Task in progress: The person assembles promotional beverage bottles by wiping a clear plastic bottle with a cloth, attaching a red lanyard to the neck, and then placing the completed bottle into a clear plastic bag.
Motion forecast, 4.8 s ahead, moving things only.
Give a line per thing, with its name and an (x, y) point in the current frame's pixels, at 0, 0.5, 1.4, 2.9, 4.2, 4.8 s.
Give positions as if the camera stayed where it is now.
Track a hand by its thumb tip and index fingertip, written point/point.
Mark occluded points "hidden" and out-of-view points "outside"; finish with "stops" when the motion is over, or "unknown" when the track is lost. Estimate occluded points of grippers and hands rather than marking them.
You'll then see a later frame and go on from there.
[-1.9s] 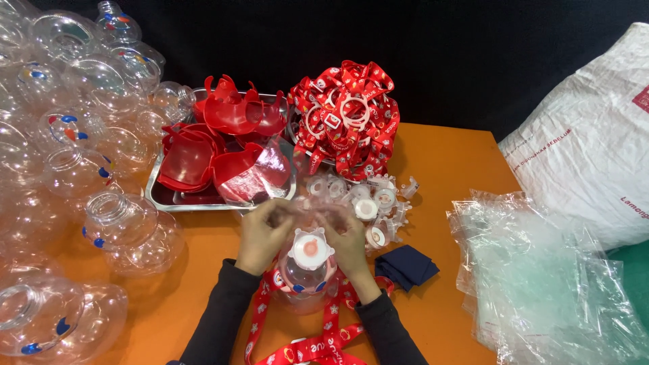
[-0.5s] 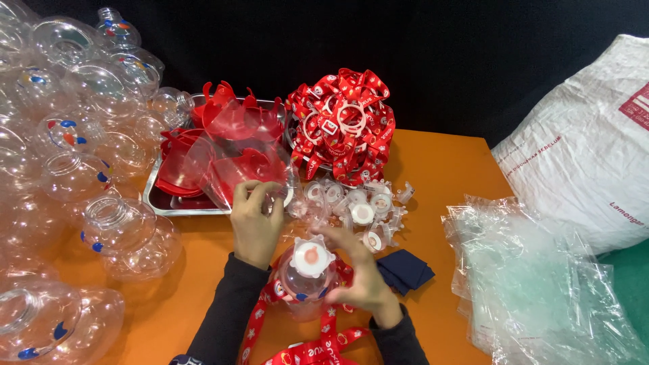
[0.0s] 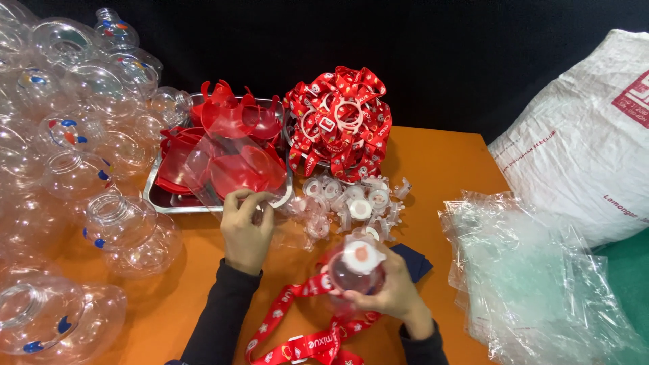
clear snowman bottle with red lanyard: (355, 279) (406, 264) (408, 263) (410, 271) stops
clear plastic bag: (243, 182) (245, 209) (247, 234) (261, 265) (288, 272) (290, 274)
left hand: (265, 202)/(269, 196) (264, 228)/(270, 220) (260, 228)/(263, 220) (312, 308)/(318, 295) (253, 261)/(256, 259) (263, 257)/(271, 247)
right hand: (342, 297)/(347, 245) (398, 274)/(417, 235) (352, 299)/(346, 282) (284, 280)/(278, 272) (286, 286)/(276, 263) (267, 308)/(285, 241)

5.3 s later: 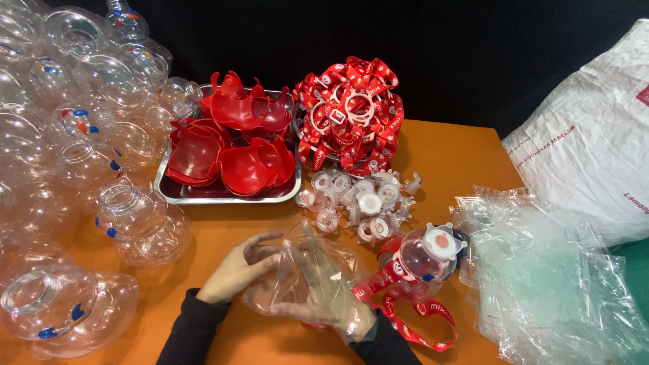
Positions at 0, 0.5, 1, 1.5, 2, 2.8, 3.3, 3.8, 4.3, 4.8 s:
clear snowman bottle with red lanyard: (421, 263) (421, 263) (421, 263) (421, 263) (421, 263) (423, 262) (416, 265) (421, 269) (390, 267) (392, 269)
clear plastic bag: (306, 276) (303, 277) (309, 279) (293, 253) (281, 245) (271, 254) stops
left hand: (279, 259)/(282, 236) (274, 241)/(288, 249) (278, 252)/(283, 248) (241, 232)/(241, 234) (222, 229)/(221, 229) (312, 304)/(309, 294) (402, 327)/(364, 248) (404, 305)/(395, 297) (399, 326)/(343, 229) (403, 321)/(357, 228)
right hand: (275, 302)/(285, 240) (282, 280)/(275, 252) (273, 293)/(282, 238) (301, 276)/(319, 216) (357, 272)/(345, 263) (414, 263)/(447, 209) (475, 235)/(470, 215) (486, 224)/(466, 223) (436, 225)/(438, 217) (433, 216)/(431, 231)

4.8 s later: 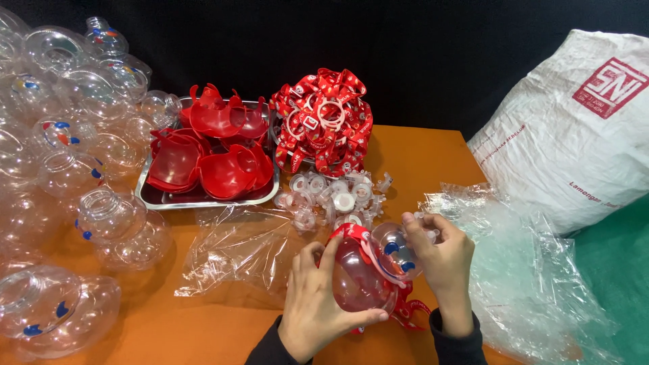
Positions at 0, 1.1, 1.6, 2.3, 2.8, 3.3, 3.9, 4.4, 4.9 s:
clear snowman bottle with red lanyard: (373, 269) (387, 269) (278, 218) (331, 262) (323, 259) (318, 253) (317, 252) (324, 264) (316, 256)
left hand: (386, 318)/(339, 232) (358, 288)/(384, 244) (260, 249)/(289, 203) (325, 285)/(326, 239) (300, 275)/(326, 242) (297, 259)/(323, 242) (297, 258)/(315, 235) (305, 276)/(312, 236) (280, 247)/(315, 242)
right hand: (409, 217)/(409, 230) (335, 305)/(331, 271) (408, 281)/(398, 274) (377, 244)/(371, 234) (365, 249)/(351, 241) (369, 259)/(357, 231) (351, 295)/(341, 254) (382, 271)/(367, 239) (355, 296)/(353, 257)

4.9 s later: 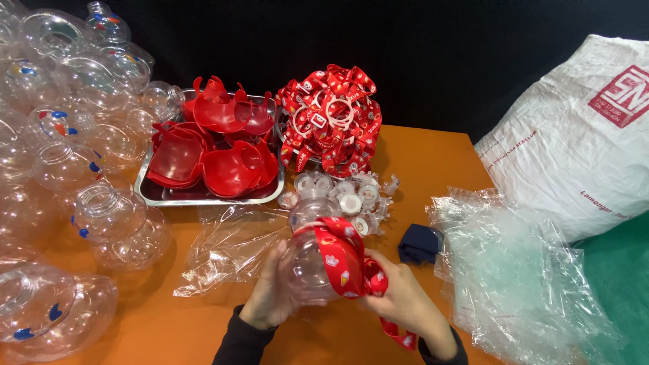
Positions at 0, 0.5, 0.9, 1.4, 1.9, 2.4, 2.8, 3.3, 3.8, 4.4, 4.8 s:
clear snowman bottle with red lanyard: (319, 253) (324, 258) (337, 280) (350, 287) (353, 297) (354, 294) (354, 299) (370, 284) (388, 253) (381, 265) (354, 278)
clear plastic bag: (238, 250) (238, 250) (238, 250) (238, 250) (238, 250) (238, 250) (238, 250) (238, 250) (256, 258) (255, 263) (251, 265)
left hand: (284, 243)/(319, 239) (288, 250)/(321, 241) (308, 292)/(336, 251) (334, 314)/(339, 251) (345, 325)/(344, 257) (346, 323)/(344, 254) (348, 341)/(340, 266) (353, 316)/(339, 234) (315, 279)/(301, 271) (310, 277)/(309, 273) (293, 268)/(297, 262)
right hand: (357, 296)/(356, 256) (383, 262)/(378, 252) (399, 223)/(397, 249) (359, 236)/(365, 248) (375, 249)/(345, 229) (391, 256)/(386, 249) (371, 288)/(356, 258) (394, 262)/(376, 241) (435, 239)/(421, 234) (436, 251)/(398, 232) (398, 282)/(389, 248)

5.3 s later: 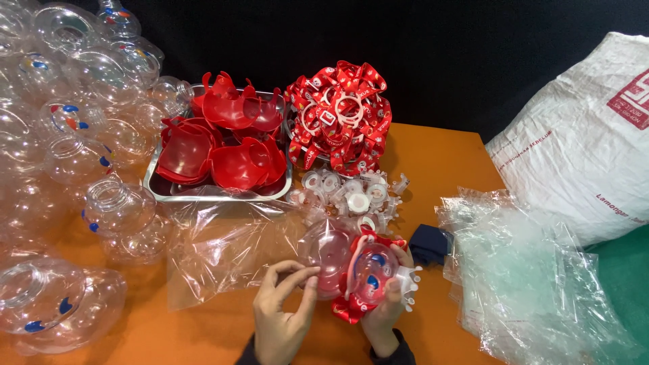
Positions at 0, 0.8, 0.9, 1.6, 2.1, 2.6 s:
clear snowman bottle with red lanyard: (355, 271) (356, 269) (354, 271) (348, 280) (347, 288) (348, 296)
clear plastic bag: (245, 248) (252, 255) (247, 262) (256, 263) (256, 268) (260, 270)
left hand: (313, 278)/(318, 269) (308, 283)/(313, 233) (303, 296)/(310, 239) (329, 326)/(318, 227) (336, 331)/(324, 230) (343, 336)/(341, 245)
right hand: (390, 278)/(394, 250) (391, 291)/(397, 256) (384, 291)/(395, 261) (362, 301)/(379, 263) (349, 315)/(371, 273) (346, 321)/(362, 275)

